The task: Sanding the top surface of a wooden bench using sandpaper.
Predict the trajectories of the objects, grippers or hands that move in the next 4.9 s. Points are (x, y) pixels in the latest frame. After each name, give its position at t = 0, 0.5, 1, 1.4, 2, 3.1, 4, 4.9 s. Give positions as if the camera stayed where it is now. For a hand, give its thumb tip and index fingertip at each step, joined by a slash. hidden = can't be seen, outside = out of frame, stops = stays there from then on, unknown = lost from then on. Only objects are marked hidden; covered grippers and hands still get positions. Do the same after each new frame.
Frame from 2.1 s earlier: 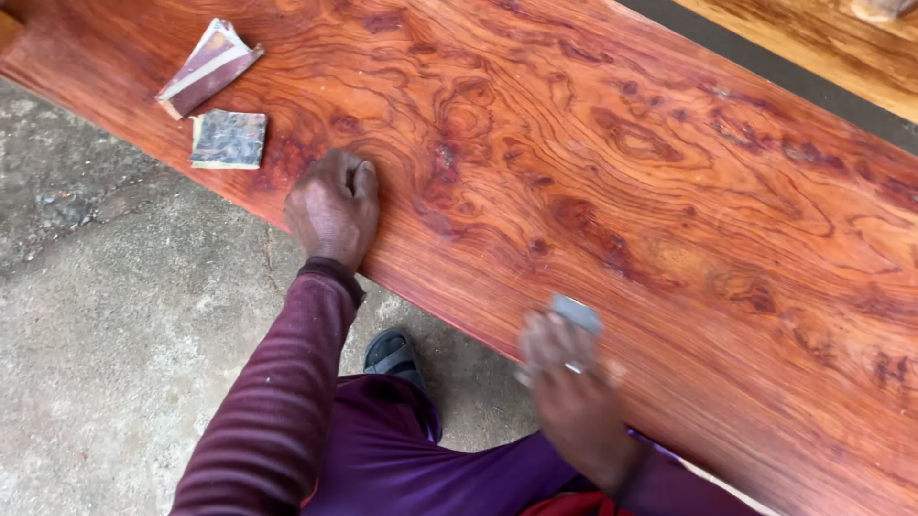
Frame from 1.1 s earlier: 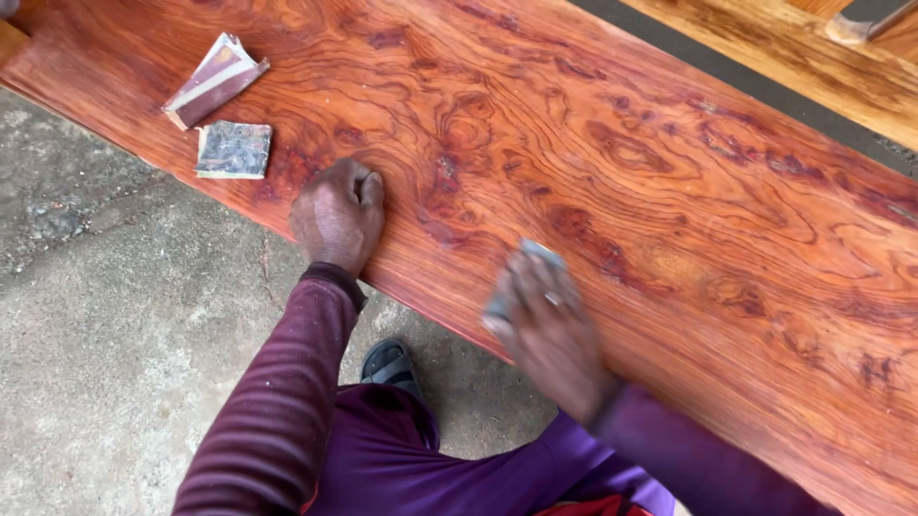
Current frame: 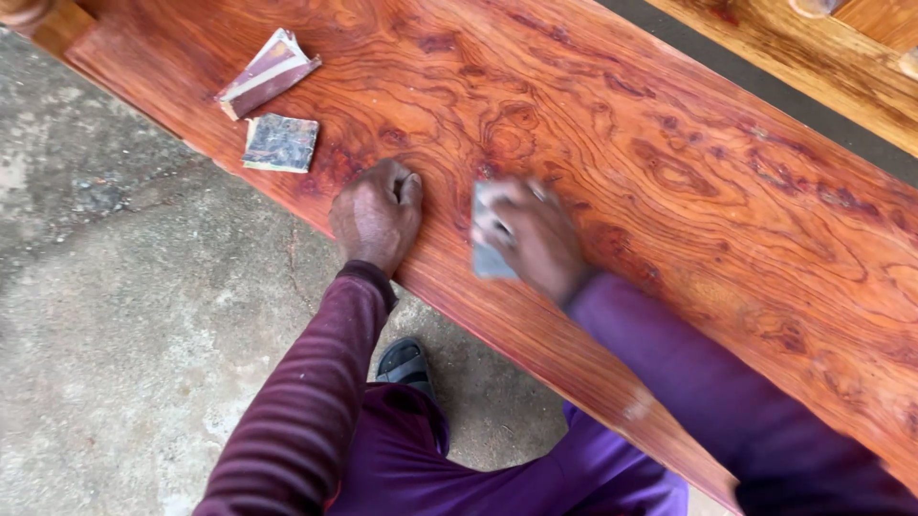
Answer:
folded gray sandpaper: (498, 229) (726, 378) (506, 217) (604, 294) (453, 216) (610, 212) (646, 295) (769, 324)
right hand: (485, 238)/(492, 217) (716, 387)/(719, 368) (499, 234)/(494, 212) (603, 322)/(593, 290) (444, 212)/(448, 207) (598, 233)/(594, 210) (627, 314)/(624, 309) (755, 337)/(754, 323)

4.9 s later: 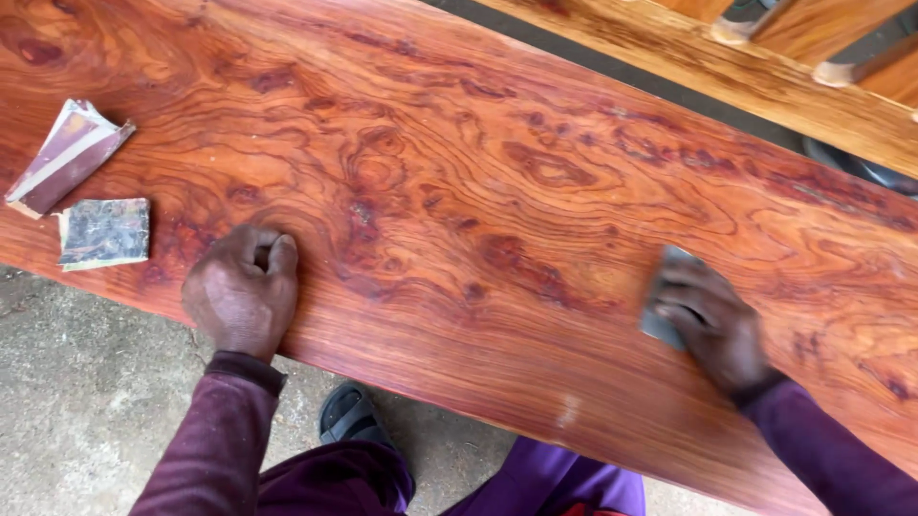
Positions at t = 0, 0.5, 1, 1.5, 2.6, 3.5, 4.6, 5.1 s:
folded gray sandpaper: (673, 297) (475, 201) (810, 335) (420, 210) (589, 215) (475, 208) (628, 294) (466, 211)
left hand: (286, 239)/(276, 245) (276, 243)/(269, 248) (272, 244)/(267, 252) (268, 245)/(261, 254) (273, 250)/(265, 256) (275, 247)/(266, 255) (285, 257)/(277, 263) (288, 250)/(282, 255)
right hand: (664, 311)/(661, 299) (464, 217)/(463, 206) (800, 349)/(805, 332) (423, 212)/(408, 196) (592, 224)/(587, 201) (459, 225)/(469, 210) (617, 317)/(628, 297) (455, 233)/(456, 217)

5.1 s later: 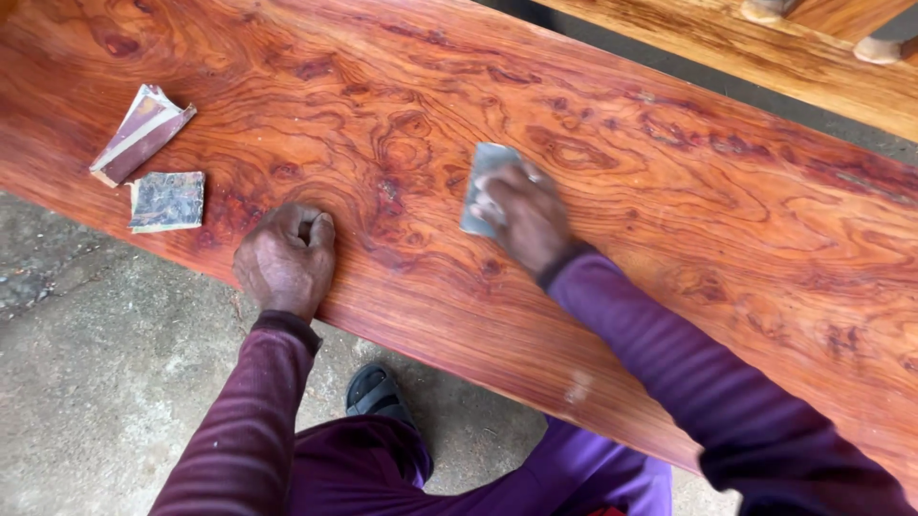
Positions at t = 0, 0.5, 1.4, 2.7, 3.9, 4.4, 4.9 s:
folded gray sandpaper: (491, 189) (742, 366) (714, 408) (556, 180) (438, 139) (600, 224) (444, 161)
right hand: (480, 211)/(481, 195) (729, 395)/(732, 386) (694, 437)/(702, 425) (550, 204)/(553, 183) (434, 163)/(445, 121) (606, 247)/(615, 205) (444, 182)/(452, 146)

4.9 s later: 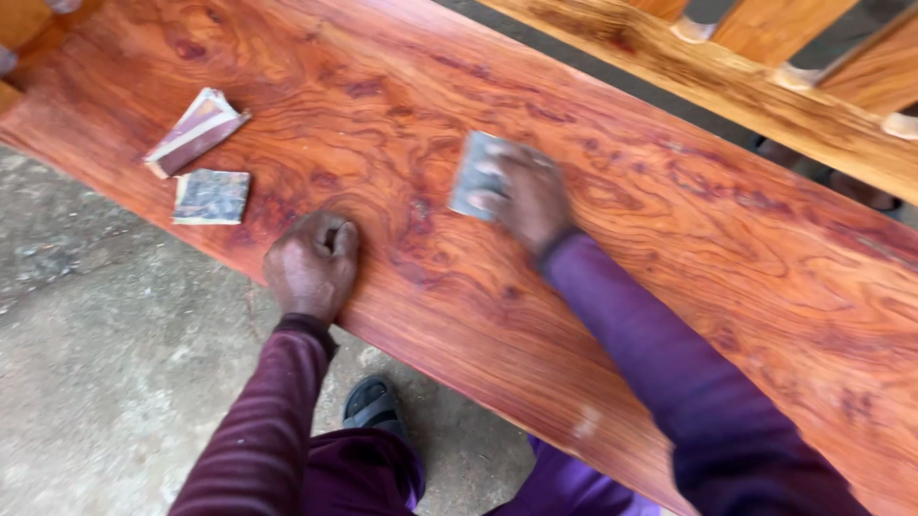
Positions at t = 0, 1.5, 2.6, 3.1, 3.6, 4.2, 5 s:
folded gray sandpaper: (480, 176) (854, 287) (721, 195) (878, 279) (741, 187) (648, 166) (639, 127)
left hand: (349, 225)/(343, 227) (355, 226)/(348, 228) (340, 224)/(331, 232) (322, 227)/(320, 231) (341, 225)/(333, 228) (655, 187)/(652, 155) (621, 122)/(640, 112)
right hand: (479, 196)/(490, 163) (848, 306)/(873, 277) (727, 213)/(710, 198) (866, 306)/(867, 281) (781, 187)/(754, 174) outside outside

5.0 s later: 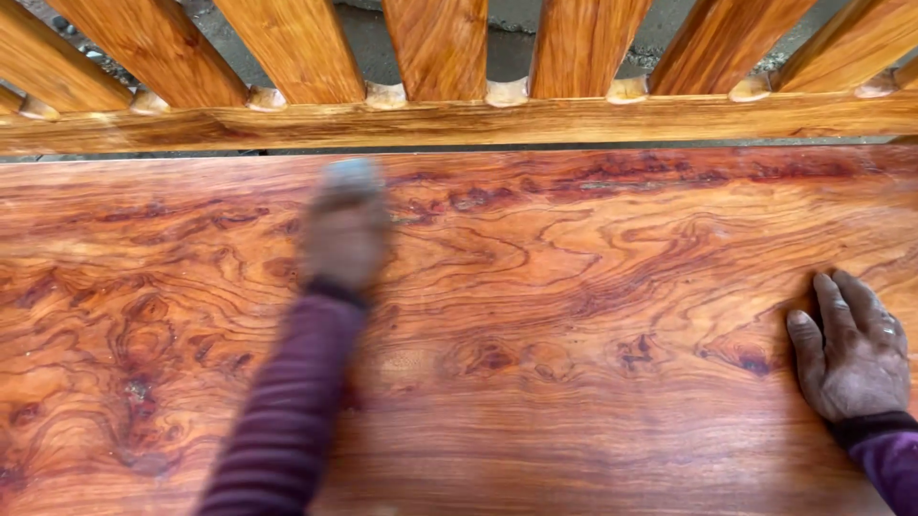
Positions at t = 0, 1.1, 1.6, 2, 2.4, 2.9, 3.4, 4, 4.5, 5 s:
folded gray sandpaper: (353, 191) (307, 231) (674, 189) (458, 248) (747, 184) (430, 281) (625, 218) (623, 194) (391, 289) (648, 189)
left hand: (332, 195)/(342, 178) (344, 232)/(323, 216) (682, 220)/(676, 193) (471, 273)/(472, 245) (749, 218)/(745, 206) (443, 309)/(445, 276) (619, 248)/(620, 233) (626, 232)/(617, 214) (413, 314)/(404, 287) (648, 221)/(636, 209)

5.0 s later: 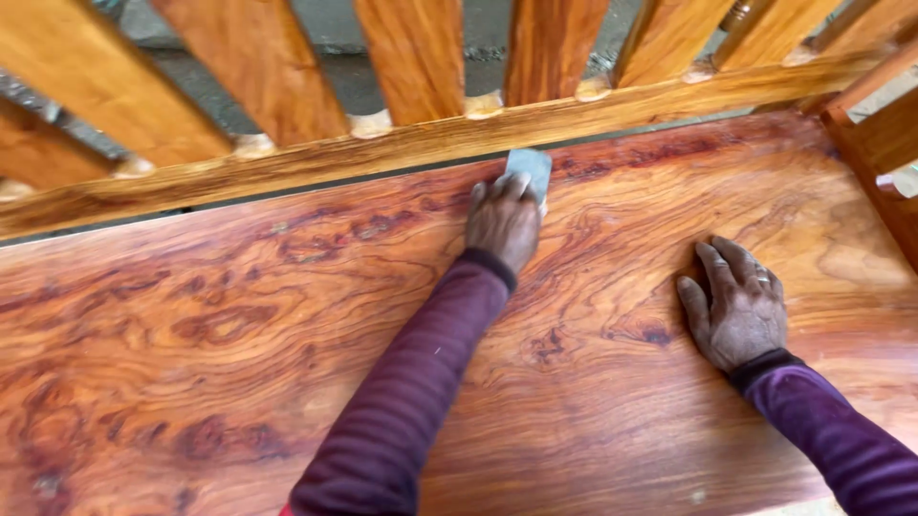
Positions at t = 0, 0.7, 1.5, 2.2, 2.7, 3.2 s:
folded gray sandpaper: (526, 182) (507, 213) (355, 205) (228, 231) (338, 198) (400, 200)
left hand: (533, 211)/(521, 202) (521, 243)/(515, 233) (381, 219)/(378, 196) (260, 237)/(245, 234) (340, 214)/(340, 212) (413, 226)/(409, 218)

